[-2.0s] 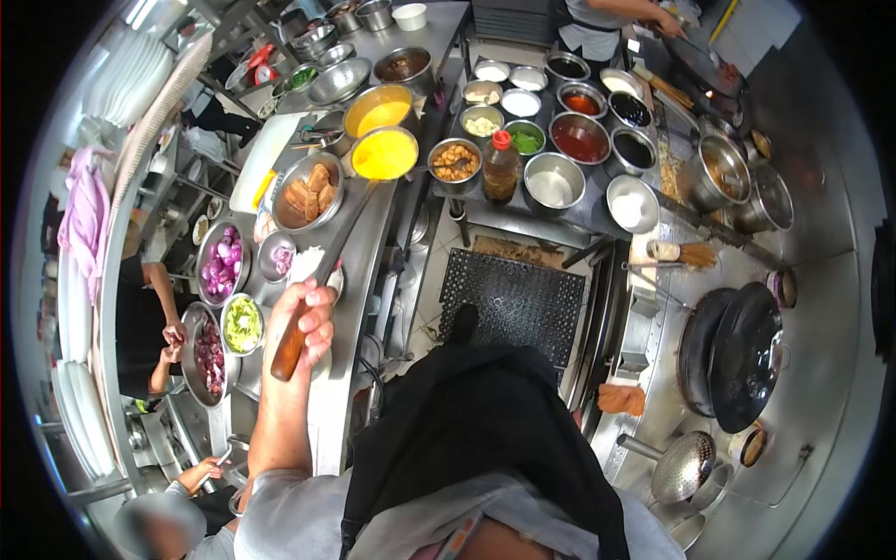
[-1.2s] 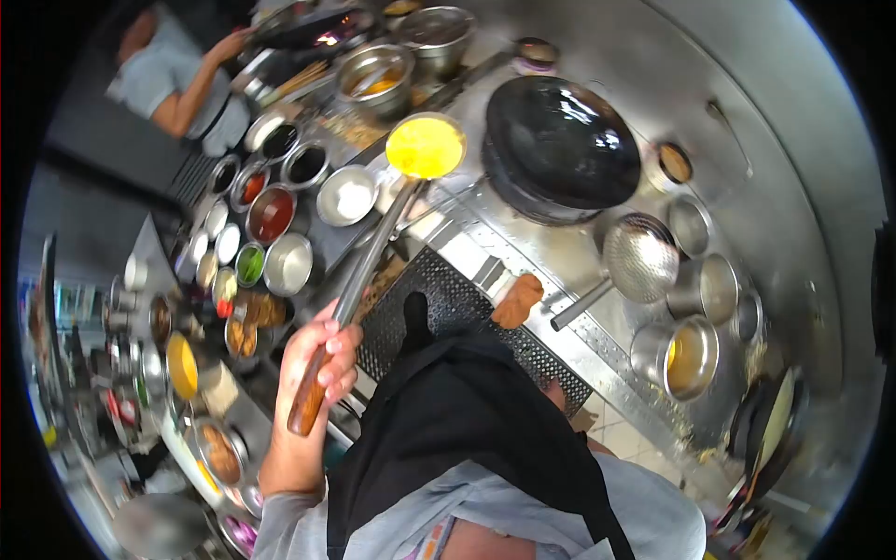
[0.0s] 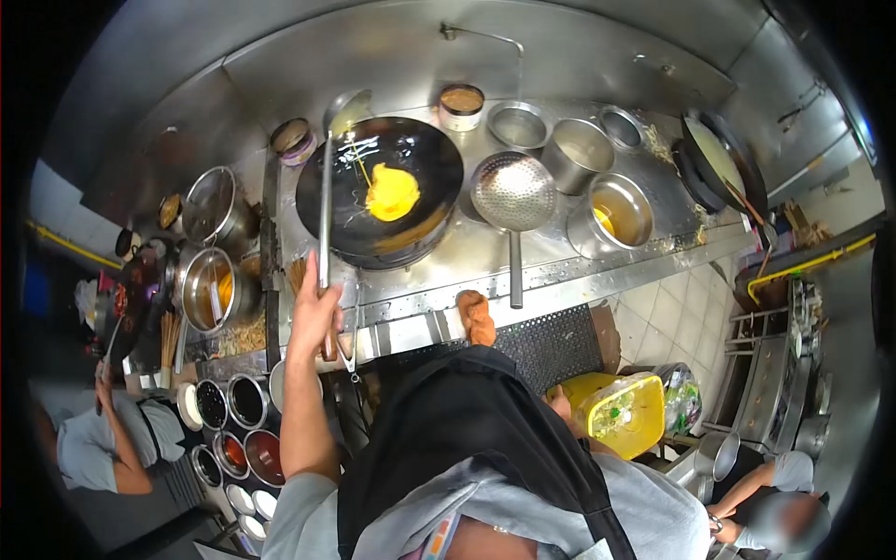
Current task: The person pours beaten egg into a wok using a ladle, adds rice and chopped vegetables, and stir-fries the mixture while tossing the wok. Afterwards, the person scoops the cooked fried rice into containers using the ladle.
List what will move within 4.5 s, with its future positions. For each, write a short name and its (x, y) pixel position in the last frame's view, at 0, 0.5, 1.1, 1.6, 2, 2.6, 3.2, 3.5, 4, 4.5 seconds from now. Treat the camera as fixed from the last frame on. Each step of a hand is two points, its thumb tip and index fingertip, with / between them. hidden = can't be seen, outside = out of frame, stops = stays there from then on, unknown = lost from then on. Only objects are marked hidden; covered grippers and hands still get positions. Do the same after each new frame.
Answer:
long steel ladle with wooden handle: (326, 203) (361, 217) (340, 246) (353, 246) (350, 218) (335, 238) (360, 236) (368, 235) (354, 245) (364, 243)
left hand: (341, 291)/(323, 259) (377, 309)/(359, 287) (347, 325)/(331, 300) (346, 306)/(338, 283) (348, 292)/(336, 267) (340, 308)/(325, 283) (356, 297)/(346, 275) (352, 300)/(346, 277) (353, 298)/(343, 273) (356, 308)/(345, 285)
right hand: (540, 398)/(561, 387) (563, 375)/(580, 364) (539, 386)/(557, 376) (536, 382)/(556, 373) (542, 391)/(562, 383) (542, 379)/(558, 371) (538, 385)/(558, 375) (536, 378)/(554, 368) (540, 373)/(558, 361) (536, 350)/(544, 343)

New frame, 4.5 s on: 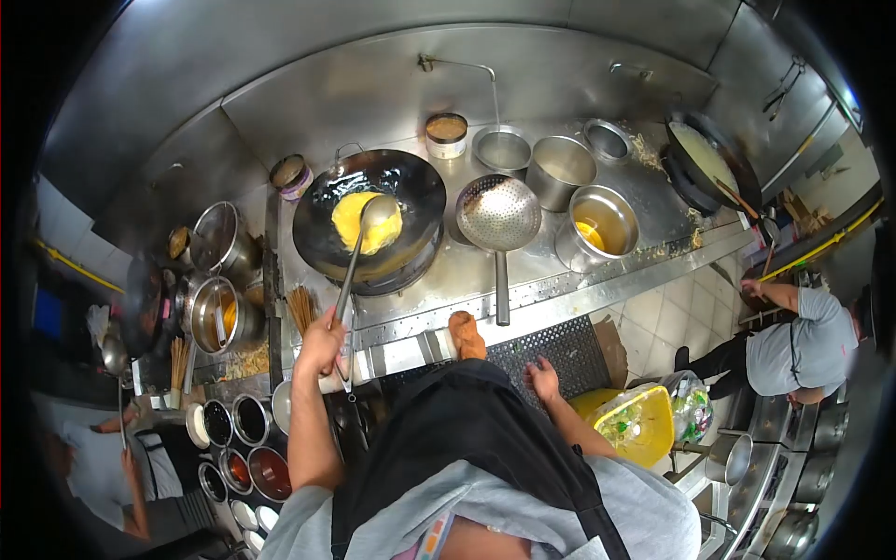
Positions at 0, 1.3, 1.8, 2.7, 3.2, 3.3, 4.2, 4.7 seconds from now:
long steel ladle with wooden handle: (351, 269) (325, 261) (327, 280) (335, 278) (331, 274) (332, 271) (340, 285) (343, 276)
perforated steel skimmer: (498, 216) (498, 216) (498, 216) (496, 212) (508, 87) (502, 85) (493, 213) (491, 212)
left hand: (345, 329)/(335, 307) (332, 322)/(318, 300) (336, 350)/(321, 327) (339, 346)/(325, 323) (340, 354)/(323, 331) (339, 354)/(323, 330) (335, 361)/(321, 333) (336, 333)/(327, 307)
right hand: (527, 366)/(537, 359) (528, 393)/(539, 383) (527, 398)/(536, 394) (497, 292)/(497, 294) (533, 171)/(543, 169) (533, 165)/(541, 163) (520, 290)/(521, 290) (459, 347)/(469, 325)

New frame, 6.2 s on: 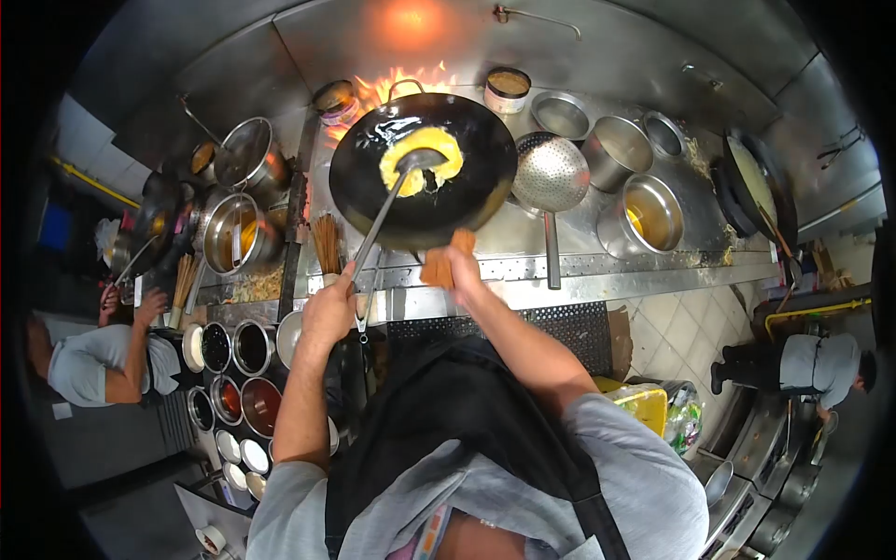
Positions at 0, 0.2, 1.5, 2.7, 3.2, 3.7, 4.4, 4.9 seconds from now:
long steel ladle with wooden handle: (381, 217) (371, 213) (387, 200) (356, 183) (350, 203) (376, 227) (380, 208) (379, 208)
black wok: (423, 171) (425, 190) (418, 151) stops
orange cloth: (444, 262) (455, 295) (438, 226) (518, 335) (510, 320) (518, 322) stops
left hand: (353, 299)/(350, 264) (339, 313)/(334, 272) (363, 260)/(360, 238) (350, 262)/(339, 236) (347, 281)/(333, 255) (351, 301)/(346, 270) (376, 283)/(363, 257) (376, 282)/(363, 255)
right hand: (444, 252)/(438, 250) (453, 278)/(444, 275) (437, 215)/(433, 214) (518, 321)/(507, 328) (507, 309)/(496, 314) stops

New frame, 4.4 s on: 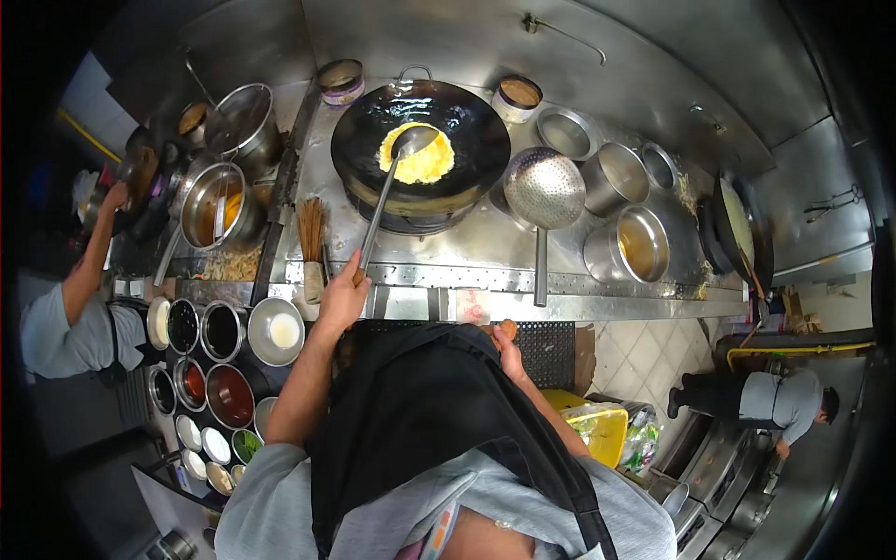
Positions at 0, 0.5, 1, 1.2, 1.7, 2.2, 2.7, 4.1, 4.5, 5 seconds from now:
long steel ladle with wooden handle: (381, 203) (380, 202) (374, 209) (356, 213) (346, 261) (374, 226) (381, 259) (358, 215) (379, 239) (397, 222)
black wok: (420, 147) (420, 147) (420, 147) (422, 152) (436, 189) (433, 212) (442, 192) (430, 157) (440, 178) (449, 205)
orange cloth: (504, 332) (502, 330) (454, 270) (431, 229) (458, 282) (458, 335) (470, 287) (452, 237) (467, 262) (483, 322)
left hand: (367, 282)/(356, 252) (367, 281)/(355, 249) (364, 286)/(352, 254) (351, 300)/(336, 268) (288, 351)/(294, 302) (331, 328)/(331, 284) (317, 354)/(323, 309) (333, 327)/(318, 291) (311, 333)/(310, 292) (338, 324)/(338, 283)
right hand: (497, 328)/(486, 331) (495, 327)/(483, 328) (465, 244)/(450, 257) (433, 208)/(422, 217) (457, 248)/(446, 245) (448, 304)/(433, 301) (447, 252)/(441, 250) (440, 216)/(437, 216) (444, 234)/(435, 232) (447, 293)/(442, 287)

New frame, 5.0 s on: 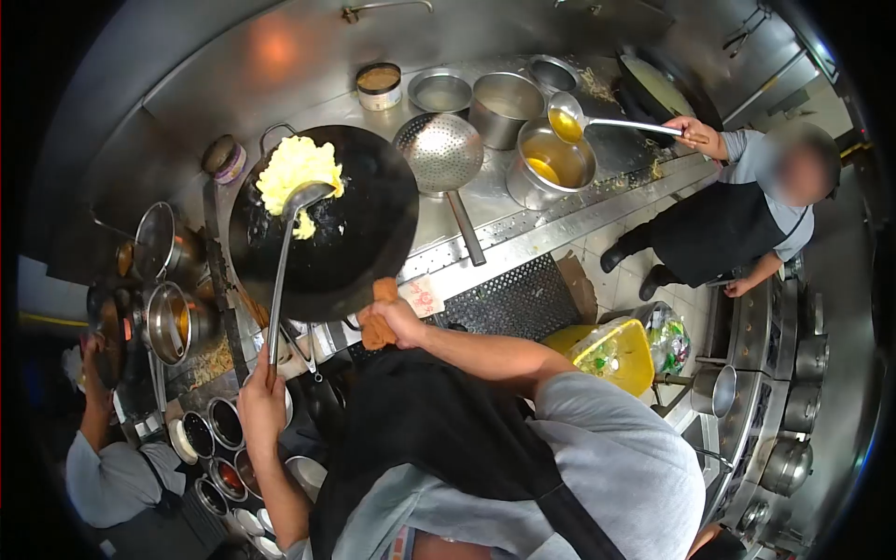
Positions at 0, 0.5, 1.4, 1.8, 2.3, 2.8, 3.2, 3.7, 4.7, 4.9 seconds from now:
long steel ladle with wooden handle: (283, 266) (244, 253) (215, 233) (208, 246) (255, 220) (286, 225) (259, 269) (267, 269) (336, 150) (390, 138)
black wok: (323, 224) (303, 191) (320, 233) (302, 201) (301, 181) (301, 181) (300, 198) (318, 228) (313, 184) (313, 184)
orange cloth: (378, 318) (338, 251) (391, 323) (334, 258) (397, 284) (414, 300) stops
left hand: (278, 375)/(261, 341) (262, 368)/(240, 343) (239, 360)/(213, 325) (241, 383)/(213, 352) (270, 309)/(257, 286) (289, 279)/(288, 266) (248, 368)/(235, 334) (269, 377)/(255, 344) (353, 215)/(353, 222) (391, 199)/(389, 213)
right hand: (367, 300)/(361, 297) (332, 237)/(331, 239) (376, 307)/(367, 304) (330, 246)/(327, 246) (384, 272)/(395, 263) (383, 271)/(392, 244) (318, 265)/(324, 261) (362, 328)/(367, 327) (548, 478)/(548, 474) (498, 557)/(497, 547)

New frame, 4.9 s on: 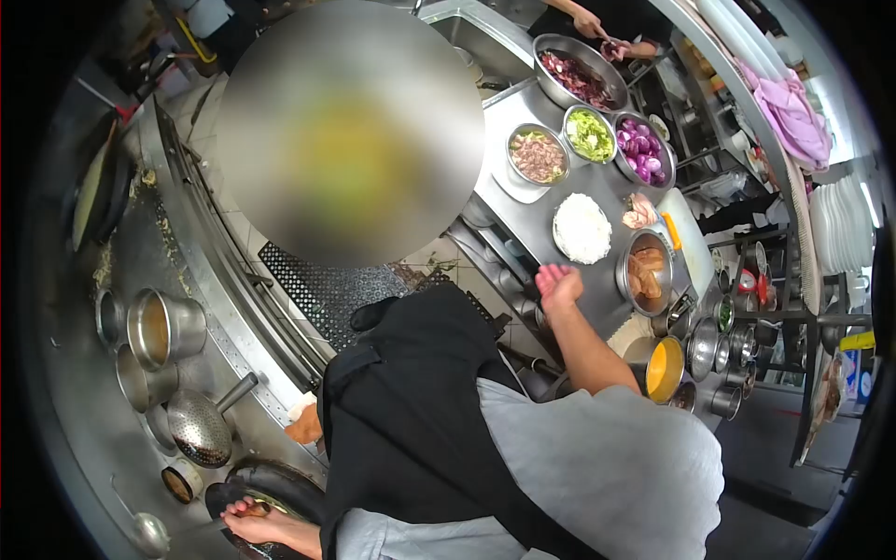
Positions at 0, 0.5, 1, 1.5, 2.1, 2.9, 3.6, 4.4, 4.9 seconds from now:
long steel ladle with wooden handle: (189, 531) (206, 547) outside outside (328, 554) (308, 559) outside outside (314, 552)
steel rice bowl: (581, 228) (546, 248) (209, 445) outside (232, 259) (446, 120) stops
steel bowl for chopped meat and vegetables: (538, 155) (538, 155) (538, 155) (538, 155) (538, 155) (538, 154) (361, 130) outside (380, 124)
left hand: (222, 511)/(230, 511) (249, 538)/(249, 538) outside outside (387, 558)/outside outside outside outside (369, 556)/outside
right hand: (571, 266)/(560, 264) (570, 272)/(566, 265) (198, 416)/(199, 411) (236, 542)/(237, 544) (268, 237)/(269, 239) (553, 172)/(547, 175) (389, 145)/(384, 140) (243, 551)/(242, 549) (398, 141)/(399, 140)

